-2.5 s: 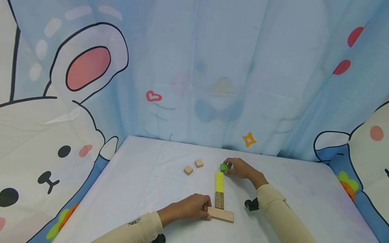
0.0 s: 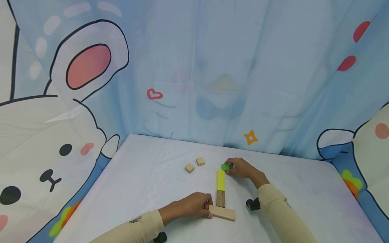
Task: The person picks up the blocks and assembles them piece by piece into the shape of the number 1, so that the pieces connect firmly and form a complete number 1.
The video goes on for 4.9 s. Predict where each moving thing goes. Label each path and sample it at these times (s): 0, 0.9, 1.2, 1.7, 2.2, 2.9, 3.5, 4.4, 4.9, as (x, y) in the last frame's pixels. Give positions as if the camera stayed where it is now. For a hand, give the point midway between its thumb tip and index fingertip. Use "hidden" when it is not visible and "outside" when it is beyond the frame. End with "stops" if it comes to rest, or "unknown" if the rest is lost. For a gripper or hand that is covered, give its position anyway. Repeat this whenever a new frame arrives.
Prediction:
left hand: (222, 208) (222, 208) (222, 205) (221, 183) (218, 165) (209, 158) (211, 160) (211, 161) (214, 161)

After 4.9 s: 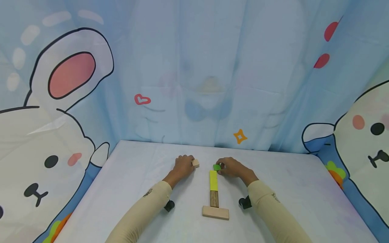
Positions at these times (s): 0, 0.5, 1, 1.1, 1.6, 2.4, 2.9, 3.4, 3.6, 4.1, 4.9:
small plain wooden cube: (196, 163) (199, 164) (204, 165) (205, 165) (208, 165) stops
left hand: (205, 162) (208, 162) (213, 163) (214, 163) (217, 164) (218, 164) stops

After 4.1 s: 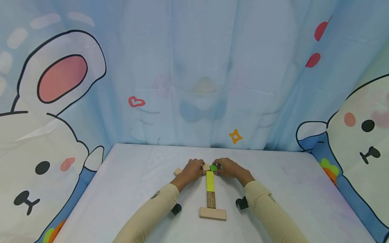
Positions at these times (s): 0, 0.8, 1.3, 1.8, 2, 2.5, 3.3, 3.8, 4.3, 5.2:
left hand: (216, 168) (215, 167) (215, 167) (210, 166) (206, 166) (201, 166) (193, 168) stops

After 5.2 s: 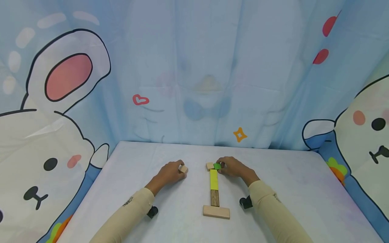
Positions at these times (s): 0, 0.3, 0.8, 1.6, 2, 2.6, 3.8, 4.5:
small plain wooden cube: (184, 169) (184, 169) (187, 168) (193, 167) (196, 167) (199, 167) (203, 168) (203, 168)
left hand: (196, 169) (196, 168) (199, 167) (205, 166) (208, 166) (210, 166) (214, 167) (214, 168)

